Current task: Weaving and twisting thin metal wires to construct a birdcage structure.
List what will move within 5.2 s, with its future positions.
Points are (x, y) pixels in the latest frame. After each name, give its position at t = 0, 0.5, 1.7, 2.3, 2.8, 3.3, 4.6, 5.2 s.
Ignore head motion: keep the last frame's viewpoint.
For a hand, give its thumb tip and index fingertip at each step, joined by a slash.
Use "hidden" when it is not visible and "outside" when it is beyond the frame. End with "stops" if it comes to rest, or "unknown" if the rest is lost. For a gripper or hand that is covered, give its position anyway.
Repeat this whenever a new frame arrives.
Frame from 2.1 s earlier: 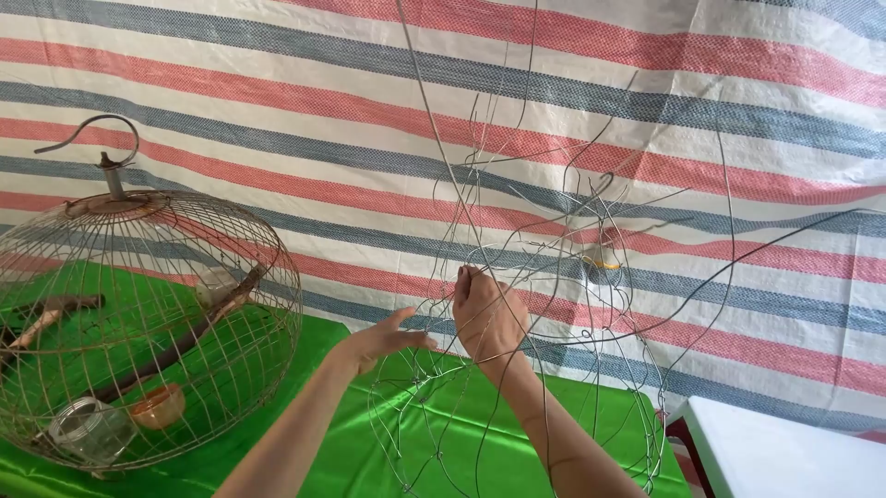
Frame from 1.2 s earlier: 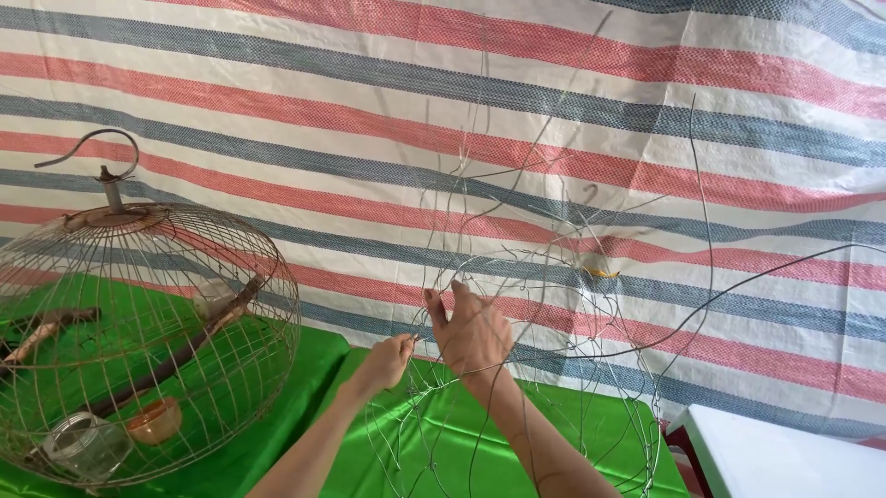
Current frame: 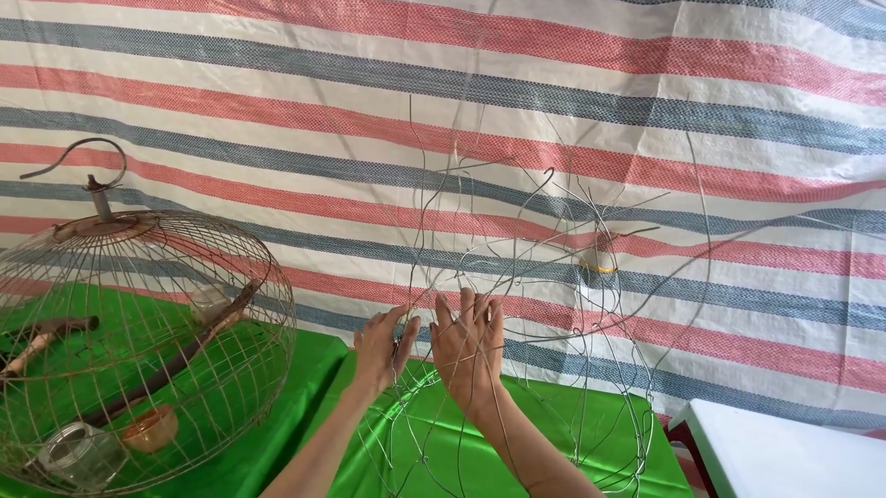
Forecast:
left hand: (414, 322)/(407, 310) (418, 320)/(418, 308) (408, 349)/(387, 309) (397, 319)/(399, 324) (427, 309)/(430, 305) (416, 309)/(399, 319) (425, 292)/(439, 294) (442, 291)/(439, 295)
right hand: (434, 326)/(441, 297) (439, 332)/(440, 312) (443, 349)/(446, 341) (417, 342)/(410, 333) (420, 347)/(414, 329) (422, 352)/(416, 338) (413, 358)/(413, 355) (414, 363)/(411, 330)

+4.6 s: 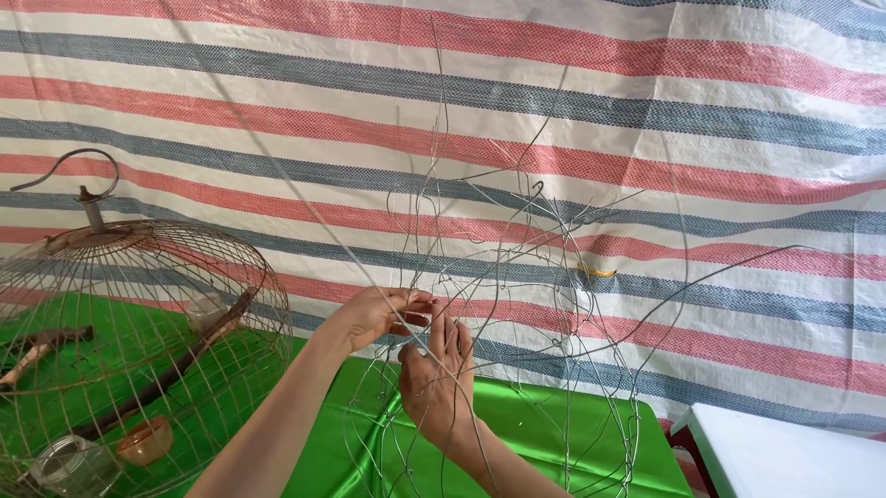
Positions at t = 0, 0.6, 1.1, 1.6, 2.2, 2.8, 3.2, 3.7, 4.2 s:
left hand: (418, 298)/(432, 301) (435, 297)/(432, 302) (430, 298)/(396, 304) (438, 309)/(423, 315) (435, 312)/(421, 317) (430, 318)/(422, 316) (415, 319)/(421, 321) (406, 313)/(409, 320) (392, 318)/(405, 316)
right hand: (406, 365)/(406, 362) (408, 371)/(404, 337) (420, 374)/(408, 336) (541, 452)/(489, 426) (631, 404)/(620, 379) (606, 399)/(595, 390) (609, 402)/(594, 393) (618, 406)/(601, 396) (616, 410)/(602, 397)

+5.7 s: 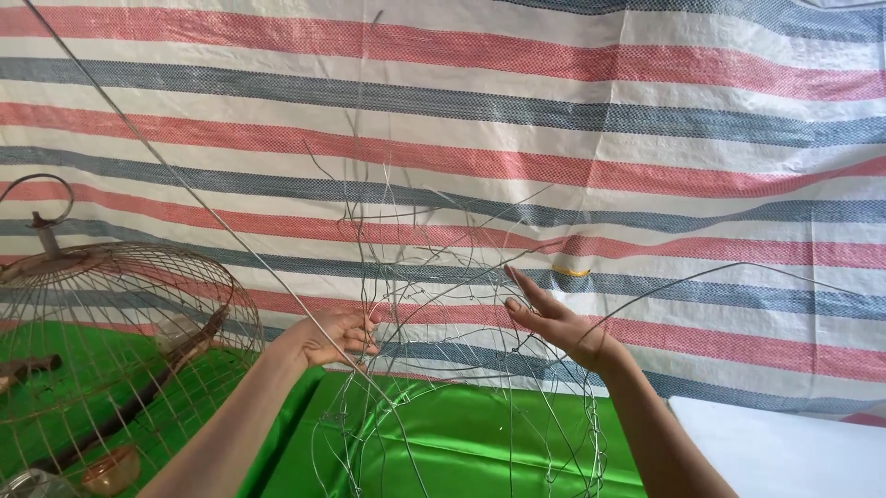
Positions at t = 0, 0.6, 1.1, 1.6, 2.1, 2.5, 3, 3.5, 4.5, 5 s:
unfinished silver wire cage frame: (454, 362) (457, 360) (461, 362) (465, 364) (465, 361) (468, 361) (460, 358) (465, 360) (469, 347) (475, 349)
left hand: (368, 322)/(374, 322) (370, 334)/(382, 317) (375, 330)/(376, 320) (379, 314)/(387, 321) (387, 318)/(394, 320) (390, 322)/(387, 326) (386, 297)/(384, 298) (398, 296)/(398, 302) (397, 302)/(398, 307) (388, 295)/(395, 291)
right hand: (501, 300)/(509, 262) (497, 297)/(498, 265) (589, 329)/(587, 303) (629, 459)/(622, 447) outside/(615, 491) outside/(621, 494) unknown

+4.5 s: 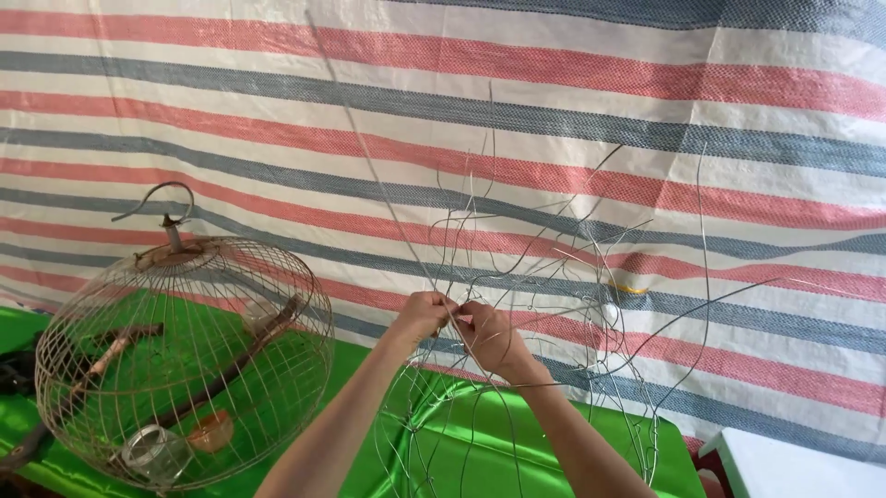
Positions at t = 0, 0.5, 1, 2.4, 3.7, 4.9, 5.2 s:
unfinished silver wire cage frame: (523, 362) (530, 367) (534, 368) (593, 349) (575, 391) (564, 389) (568, 386)
left hand: (454, 310)/(455, 315) (448, 306)/(455, 302) (434, 318)/(438, 305) (396, 390)/(406, 384) (444, 419)/(439, 397) (417, 414)/(427, 410) (420, 412)/(420, 406)
right hand: (450, 325)/(451, 316) (447, 319)/(456, 317) (453, 301)/(464, 316) (531, 245)/(539, 267) (504, 331)/(508, 337) (493, 316)/(497, 330) (494, 318)/(500, 333)

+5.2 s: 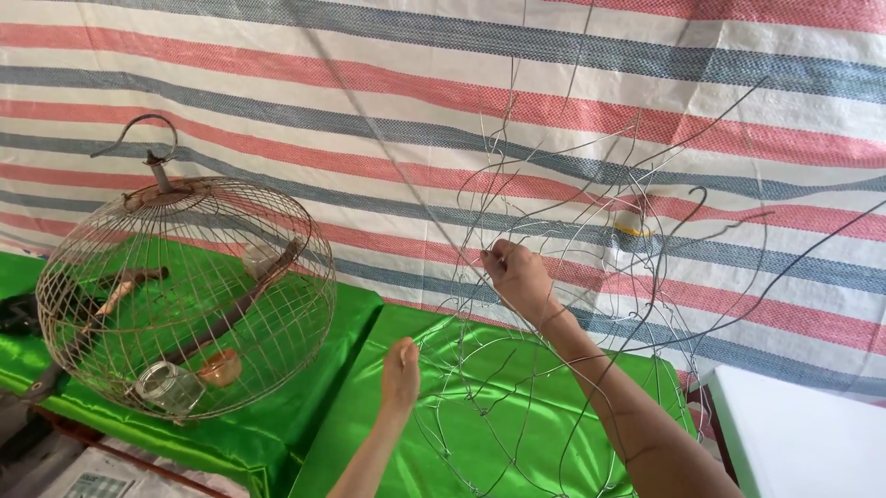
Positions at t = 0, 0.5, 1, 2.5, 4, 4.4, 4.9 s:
left hand: (412, 345)/(412, 340) (478, 401)/(471, 361) (448, 366)/(461, 350) (461, 301)/(456, 300) (457, 296)/(454, 315) (440, 282)/(430, 278) (462, 287)/(472, 280)
right hand: (484, 255)/(491, 270) (485, 254)/(494, 270) (480, 254)/(488, 270) (479, 257)/(483, 264) (473, 276)/(474, 281) stops

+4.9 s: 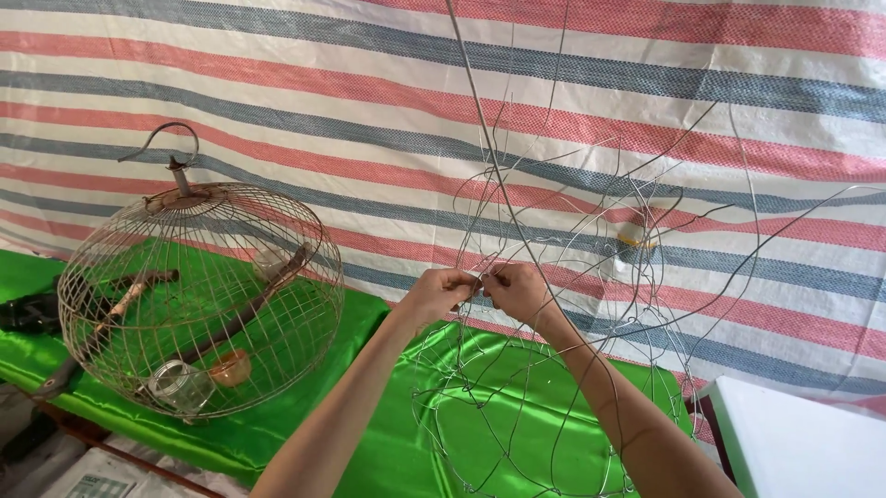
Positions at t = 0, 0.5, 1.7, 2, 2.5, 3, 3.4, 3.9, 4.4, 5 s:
left hand: (471, 292)/(481, 286) (479, 275)/(486, 279) (479, 286)/(483, 270) (480, 282)/(483, 276) (482, 282)/(483, 277) (482, 286)/(488, 280) (485, 286)/(492, 280) (483, 291)/(491, 283) (481, 290)/(493, 276) (485, 287)/(496, 274)
right hand: (486, 281)/(484, 292) (481, 279)/(479, 290) (482, 271)/(479, 295) (481, 272)/(481, 298) (492, 285)/(506, 281) (643, 368)/(624, 333) (706, 353)/(712, 331) (658, 339)/(655, 300) (631, 340)/(636, 301) (642, 342)/(641, 301)

